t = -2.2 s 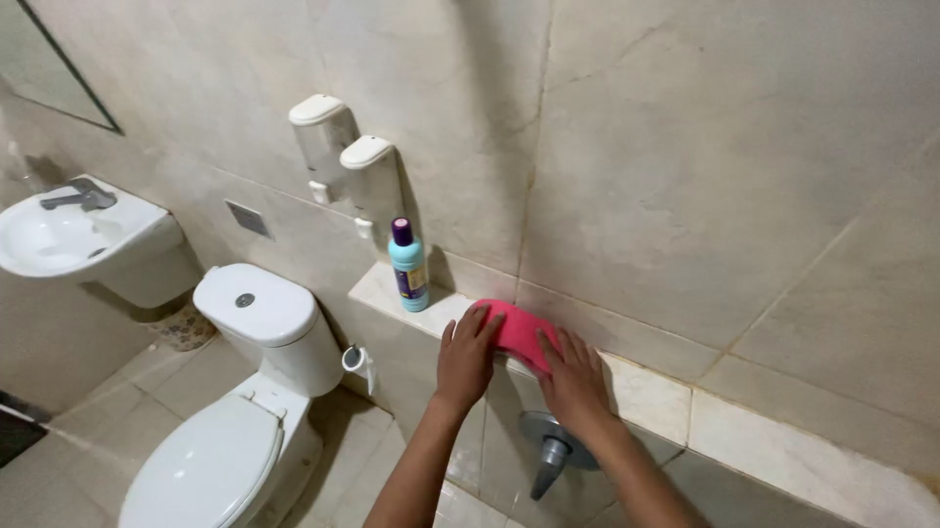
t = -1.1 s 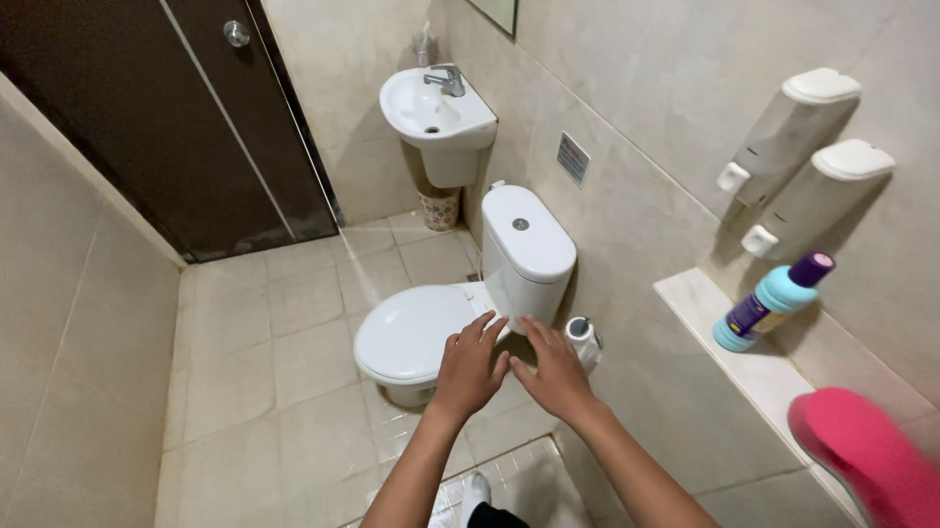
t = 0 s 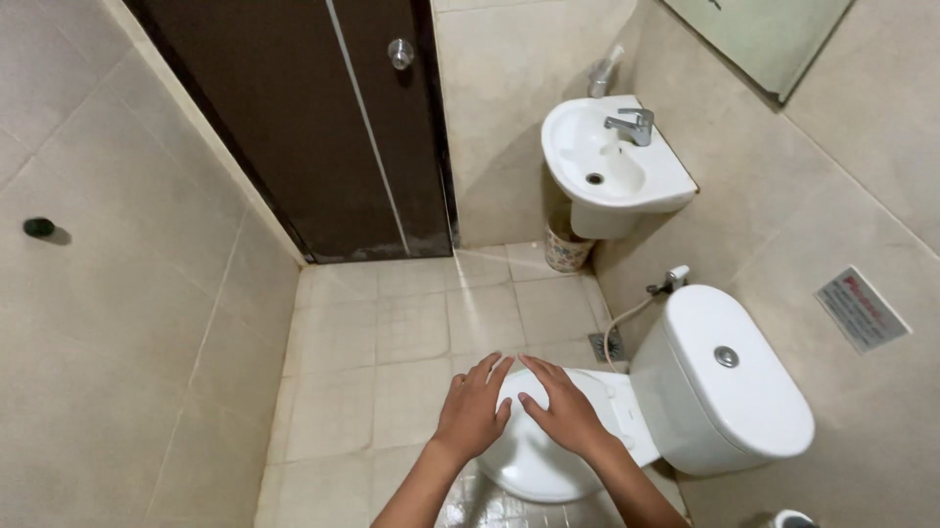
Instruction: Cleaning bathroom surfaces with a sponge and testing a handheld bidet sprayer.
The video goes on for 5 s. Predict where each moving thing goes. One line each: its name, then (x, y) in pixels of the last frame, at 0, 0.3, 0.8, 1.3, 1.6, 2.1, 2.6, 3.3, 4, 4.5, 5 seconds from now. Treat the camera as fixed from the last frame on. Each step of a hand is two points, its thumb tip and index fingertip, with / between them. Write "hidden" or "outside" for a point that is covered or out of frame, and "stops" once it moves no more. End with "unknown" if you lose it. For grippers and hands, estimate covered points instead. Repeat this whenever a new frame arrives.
white handheld bidet sprayer: (677, 276) (677, 276) (677, 276) (677, 276) (677, 276) (677, 276) (677, 276) (677, 276) (694, 259) (699, 271) (683, 258)
left hand: (508, 403)/(509, 358) (458, 389)/(462, 342) (488, 308)/(497, 266) (543, 223)/(557, 183) (555, 225)/(573, 187) (546, 226)/(576, 195) (598, 268)/(641, 252) (648, 280)/(679, 268) (681, 246)/(704, 252) (693, 261)/(705, 260) (686, 245)/(707, 249)
right hand: (521, 398)/(522, 355) (471, 393)/(478, 348) (493, 306)/(505, 266) (546, 224)/(566, 193) (558, 221)/(580, 192) (545, 222)/(575, 199) (615, 260)/(638, 255) (657, 277)/(682, 275) (665, 239)/(687, 244) (680, 245)/(699, 250) (680, 236)/(711, 241)

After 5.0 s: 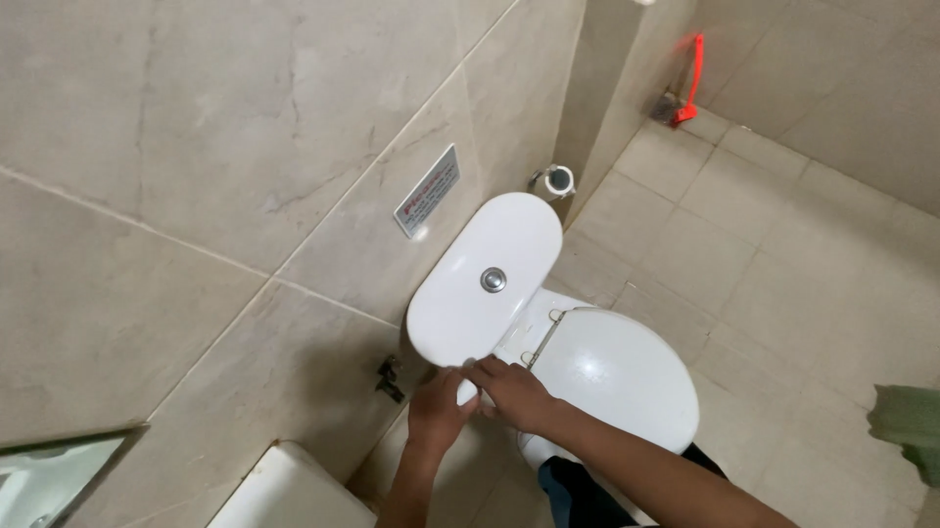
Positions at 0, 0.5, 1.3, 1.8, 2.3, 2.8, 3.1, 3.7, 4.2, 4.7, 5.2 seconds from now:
white handheld bidet sprayer: (466, 390) (579, 391) (858, 447) outside (775, 474) (714, 391) (725, 397) outside outside outside (886, 259)
left hand: (477, 397)/(467, 370) (615, 420)/(588, 389) (907, 485)/(878, 455) outside (816, 517)/(792, 512) (740, 443)/(735, 410) (758, 458)/(752, 426) outside outside outside (881, 304)/(908, 257)
right hand: (486, 411)/(464, 370) (603, 422)/(596, 386) (935, 496)/outside outside (865, 522)/(850, 493) (757, 446)/(741, 394) (752, 445)/(757, 402) outside outside outside (897, 306)/(939, 263)

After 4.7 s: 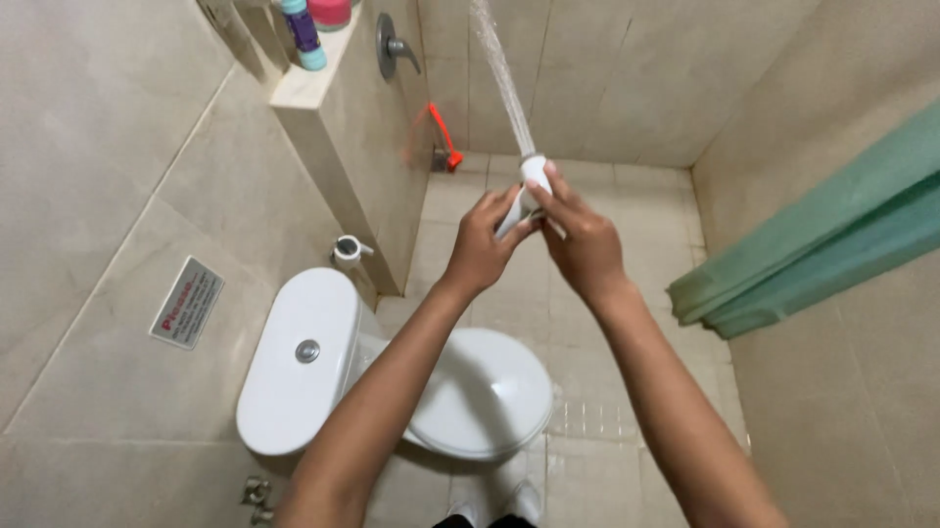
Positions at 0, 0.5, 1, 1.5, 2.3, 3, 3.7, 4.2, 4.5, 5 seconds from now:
white handheld bidet sprayer: (529, 191) (476, 176) (439, 164) (477, 177) (411, 177) (409, 180) (403, 193) (385, 190) (414, 203) (410, 216)
left hand: (531, 223)/(521, 184) (477, 210)/(475, 175) (439, 196)/(438, 162) (477, 207)/(480, 175) (414, 210)/(411, 175) (414, 212)/(408, 179) (409, 223)/(400, 192) (391, 218)/(381, 188) (420, 226)/(412, 202) (420, 234)/(414, 217)
right hand: (539, 221)/(530, 183) (486, 207)/(475, 172) (452, 189)/(439, 156) (487, 197)/(480, 168) (430, 195)/(408, 165) (425, 200)/(408, 171) (426, 213)/(405, 186) (408, 209)/(385, 181) (437, 223)/(418, 194) (435, 229)/(414, 203)

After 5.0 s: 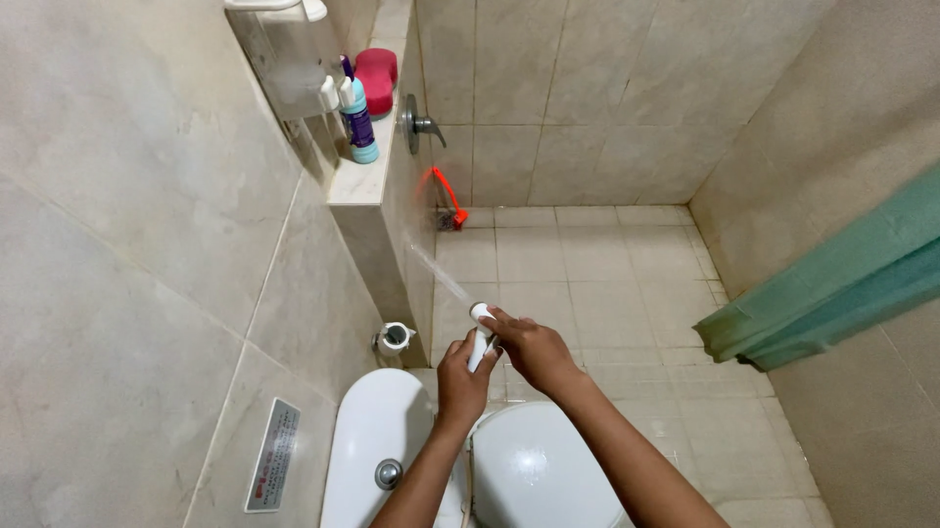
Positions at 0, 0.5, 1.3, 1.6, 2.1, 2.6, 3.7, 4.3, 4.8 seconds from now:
white handheld bidet sprayer: (480, 330) (479, 329) (484, 326) (513, 327) (533, 297) (537, 318) (587, 339) (729, 396) (802, 461)
left hand: (496, 351)/(482, 329) (493, 349)/(480, 330) (497, 343)/(490, 334) (524, 344)/(516, 327) (530, 324)/(530, 291) (525, 344)/(531, 311) (572, 365)/(579, 336) (704, 417)/(716, 390) (774, 481)/(792, 453)
right hand: (508, 342)/(484, 317) (506, 340)/(481, 318) (510, 337)/(486, 313) (537, 340)/(519, 313) (537, 328)/(536, 297) (532, 334)/(543, 314) (578, 358)/(593, 340) (713, 410)/(738, 399) (787, 475)/(813, 466)

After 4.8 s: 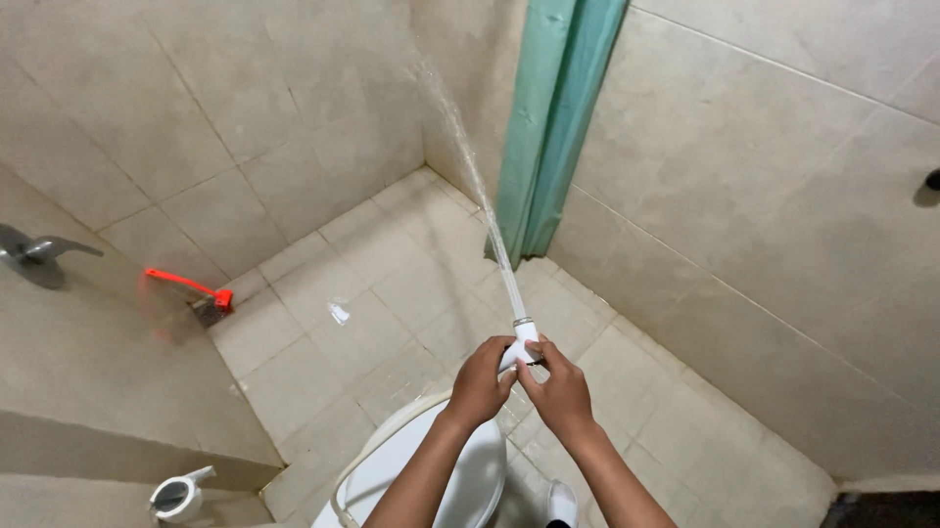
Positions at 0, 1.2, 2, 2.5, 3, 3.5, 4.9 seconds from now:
white handheld bidet sprayer: (523, 345) (349, 377) (288, 409) (315, 392) (416, 318) (518, 348) (420, 353)
left hand: (516, 374)/(514, 344) (351, 403)/(340, 377) (297, 436)/(280, 412) (322, 418)/(313, 390) (418, 346)/(410, 317) (516, 375)/(510, 347) (417, 376)/(412, 349)
right hand: (520, 364)/(532, 342) (364, 406)/(357, 374) (305, 432)/(299, 405) (333, 419)/(318, 389) (423, 347)/(417, 317) (520, 377)/(524, 347) (432, 386)/(429, 355)

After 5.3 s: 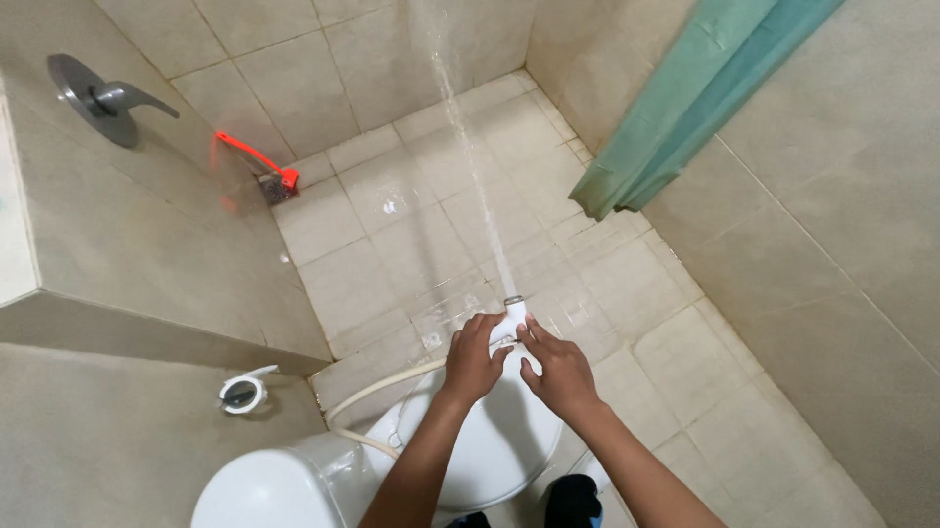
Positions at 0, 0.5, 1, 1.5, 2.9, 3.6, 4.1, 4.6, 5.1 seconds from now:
white handheld bidet sprayer: (511, 321) (456, 329) (477, 327) (554, 333) (644, 353) (596, 354) (543, 353) (463, 348) (419, 358)
left hand: (508, 348)/(503, 316) (455, 357)/(448, 324) (469, 354)/(468, 321) (543, 357)/(551, 325) (626, 375)/(640, 345) (587, 378)/(589, 343) (541, 376)/(535, 346) (468, 368)/(457, 341) (424, 378)/(411, 351)
right hand: (525, 364)/(520, 328) (476, 371)/(466, 337) (492, 374)/(485, 337) (561, 379)/(561, 344) (636, 399)/(647, 363) (600, 395)/(604, 356) (553, 393)/(553, 351) (483, 385)/(476, 342) (441, 392)/(430, 349)

